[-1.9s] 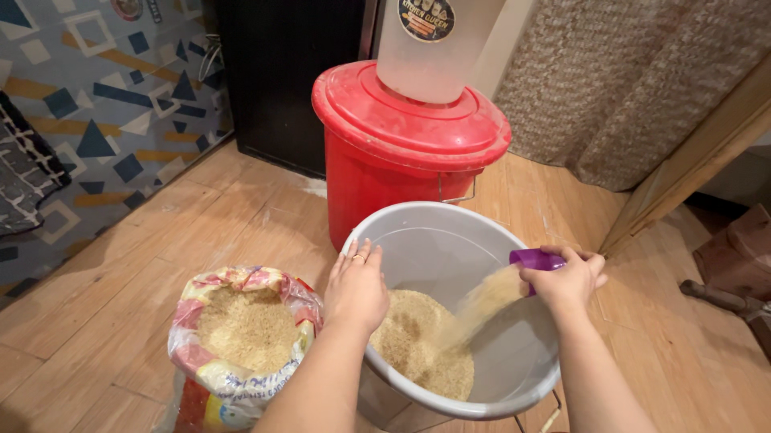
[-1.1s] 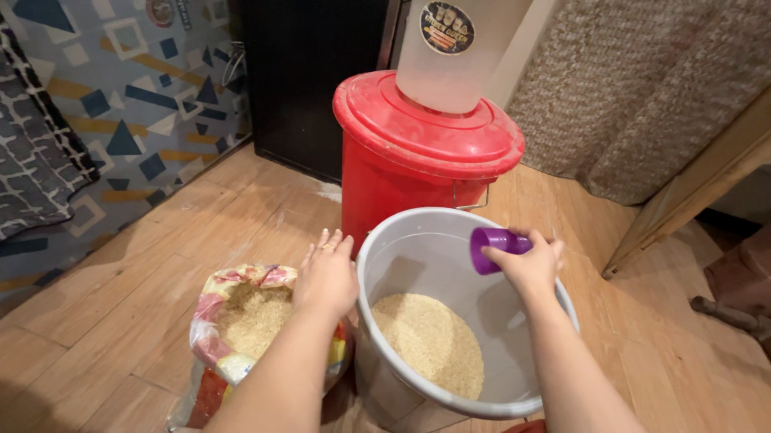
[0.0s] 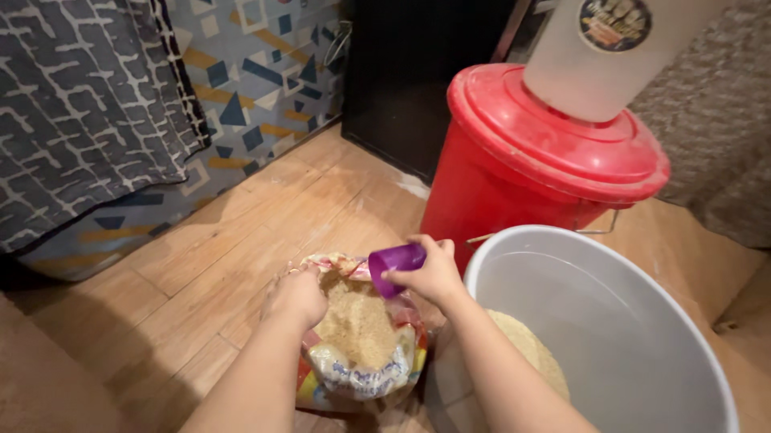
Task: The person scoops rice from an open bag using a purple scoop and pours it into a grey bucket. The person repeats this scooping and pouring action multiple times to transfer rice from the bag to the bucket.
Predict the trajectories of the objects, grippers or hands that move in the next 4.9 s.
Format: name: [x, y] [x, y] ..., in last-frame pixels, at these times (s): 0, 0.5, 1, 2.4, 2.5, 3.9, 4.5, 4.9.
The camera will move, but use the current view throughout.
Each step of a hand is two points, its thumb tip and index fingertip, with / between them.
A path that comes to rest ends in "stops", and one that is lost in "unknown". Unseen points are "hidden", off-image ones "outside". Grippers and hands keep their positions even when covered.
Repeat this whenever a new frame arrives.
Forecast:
purple plastic scoop: [395, 267] [353, 303] [352, 308] [351, 318] [353, 310] [586, 289] [583, 278] [624, 272]
left hand: [313, 291]/[317, 267] [307, 305]/[309, 278] [316, 300]/[312, 278] [315, 295]/[307, 265] [312, 291]/[307, 261] [495, 308]/[498, 276] stops
right hand: [388, 279]/[410, 240] [356, 333]/[346, 285] [362, 326]/[346, 306] [361, 308]/[359, 312] [366, 301]/[364, 298] [604, 277]/[600, 273] [570, 271]/[601, 267] [595, 275]/[635, 262]

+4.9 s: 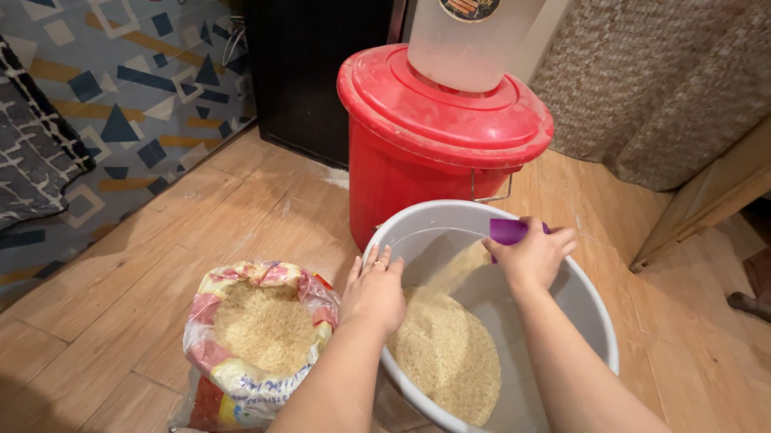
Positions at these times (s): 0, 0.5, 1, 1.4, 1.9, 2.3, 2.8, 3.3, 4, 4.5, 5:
purple plastic scoop: [513, 236] [510, 225] [444, 212] [359, 203] [259, 271] [262, 325] [259, 326] [260, 333] [253, 331] [253, 305] [280, 246]
left hand: [392, 293]/[398, 259] [381, 291]/[387, 256] [321, 274]/[320, 242] [267, 281]/[263, 250] [201, 299]/[201, 268] [194, 314]/[197, 281] [213, 319]/[206, 291] [209, 316]/[208, 292] [196, 313]/[198, 287] [199, 305]/[191, 270] [236, 280]/[221, 238]
right hand: [487, 244]/[522, 225] [484, 248]/[512, 216] [453, 200]/[472, 206] [369, 190]/[388, 196] [258, 255]/[281, 261] [245, 326]/[284, 304] [250, 343]/[267, 310] [238, 351]/[278, 315] [261, 326]/[263, 328] [268, 298]/[273, 299] [303, 239]/[301, 237]

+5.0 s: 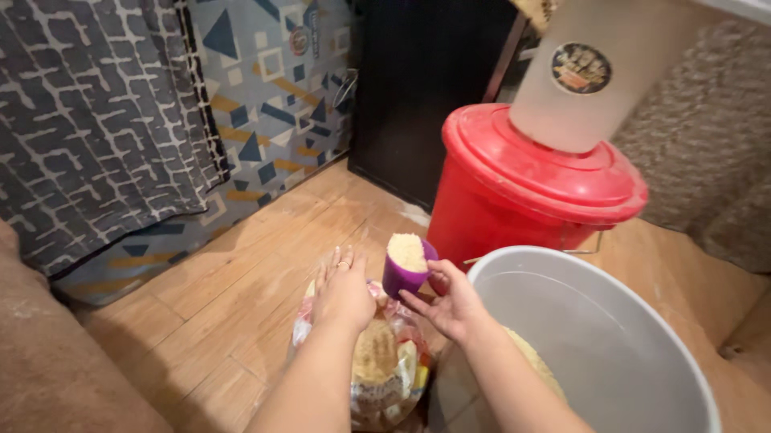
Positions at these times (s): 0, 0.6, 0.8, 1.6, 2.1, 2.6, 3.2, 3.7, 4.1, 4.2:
purple plastic scoop: [407, 267] [597, 296] [626, 321] [658, 333] [642, 309] [574, 288] [436, 264] [364, 316] [350, 323] [349, 323]
left hand: [370, 290]/[360, 254] [472, 319]/[481, 280] [499, 331]/[511, 291] [523, 352]/[532, 308] [499, 334]/[509, 295] [451, 303]/[455, 268] [360, 303]/[359, 280] [312, 321]/[318, 303] [316, 347]/[314, 303] [319, 339]/[313, 303]
right hand: [431, 264]/[422, 262] [633, 294]/[620, 290] [649, 313]/[650, 315] [637, 340]/[674, 327] [616, 327]/[648, 303] [588, 279]/[600, 288] [445, 255]/[455, 251] [353, 321]/[380, 296] [342, 344]/[355, 309] [344, 344]/[355, 310]

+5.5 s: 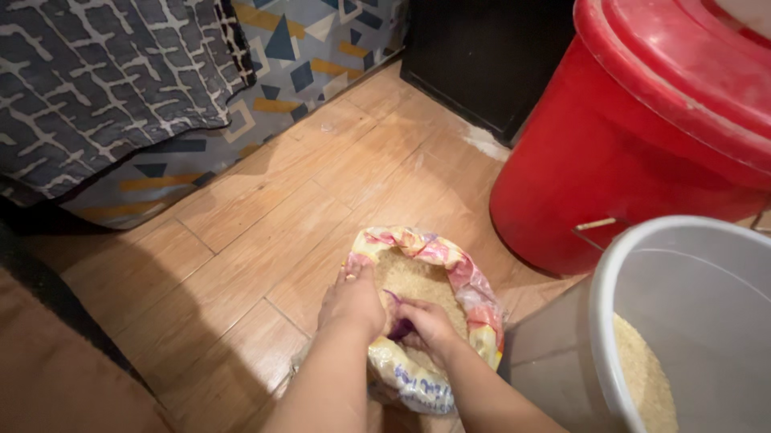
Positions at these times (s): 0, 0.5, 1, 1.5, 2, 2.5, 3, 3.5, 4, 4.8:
purple plastic scoop: [396, 316] [409, 309] [421, 283] [561, 255] outside [749, 382] [752, 363] outside [746, 299] [478, 272]
left hand: [378, 304]/[363, 262] [365, 299]/[370, 253] [384, 278]/[384, 230] [475, 293]/[464, 208] [653, 379]/[656, 298] [619, 380]/[629, 313] [619, 369]/[633, 308] [629, 380]/[637, 307] [561, 346]/[560, 268] [393, 306]/[389, 248]
right hand: [400, 313]/[394, 307] [423, 306]/[418, 305] [447, 275]/[439, 283] [633, 253]/[575, 238] outside [770, 380]/[761, 348] [735, 381]/[770, 334] [762, 383]/outside [721, 309]/outside [465, 307]/[490, 243]

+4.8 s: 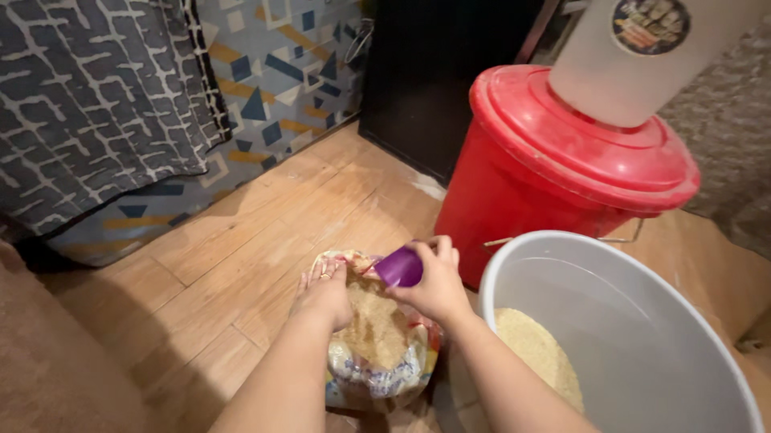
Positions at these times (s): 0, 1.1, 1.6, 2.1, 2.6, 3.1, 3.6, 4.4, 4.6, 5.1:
purple plastic scoop: [400, 267] [372, 311] [365, 329] [362, 320] [374, 272] [486, 236] [633, 310] [633, 369] [640, 363] [610, 331]
left hand: [340, 301]/[338, 259] [334, 309]/[333, 280] [340, 310]/[330, 275] [325, 299]/[328, 268] [333, 276]/[324, 237] [396, 267]/[388, 219] [529, 314]/[536, 266] [557, 351]/[571, 303] [560, 353]/[574, 305] [533, 330]/[544, 283]
right hand: [392, 293]/[408, 246] [378, 326]/[367, 310] [360, 338]/[370, 330] [371, 309]/[372, 309] [392, 257]/[383, 273] [521, 226]/[495, 228] [671, 305]/[651, 303] [625, 381]/[632, 344] [630, 376]/[637, 337] [594, 341]/[621, 310]

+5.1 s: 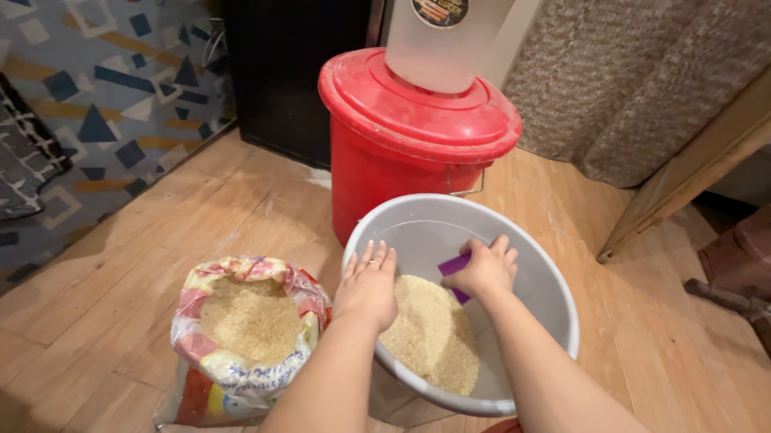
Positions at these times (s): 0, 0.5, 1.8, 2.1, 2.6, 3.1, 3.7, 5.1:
purple plastic scoop: [458, 275] [360, 216] [244, 308] [244, 328] [244, 336] [239, 309] [277, 250] [515, 308]
left hand: [385, 292]/[390, 248] [303, 282]/[293, 231] [203, 320]/[199, 296] [199, 321]/[196, 300] [185, 334]/[180, 292] [178, 326]/[171, 273] [207, 284]/[208, 248] [388, 309]/[410, 264]
right hand: [446, 287]/[465, 255] [353, 214]/[387, 201] [246, 335]/[243, 300] [240, 353]/[246, 312] [246, 331]/[249, 324] [249, 299]/[251, 300] [294, 233]/[290, 239] [510, 320]/[507, 282]

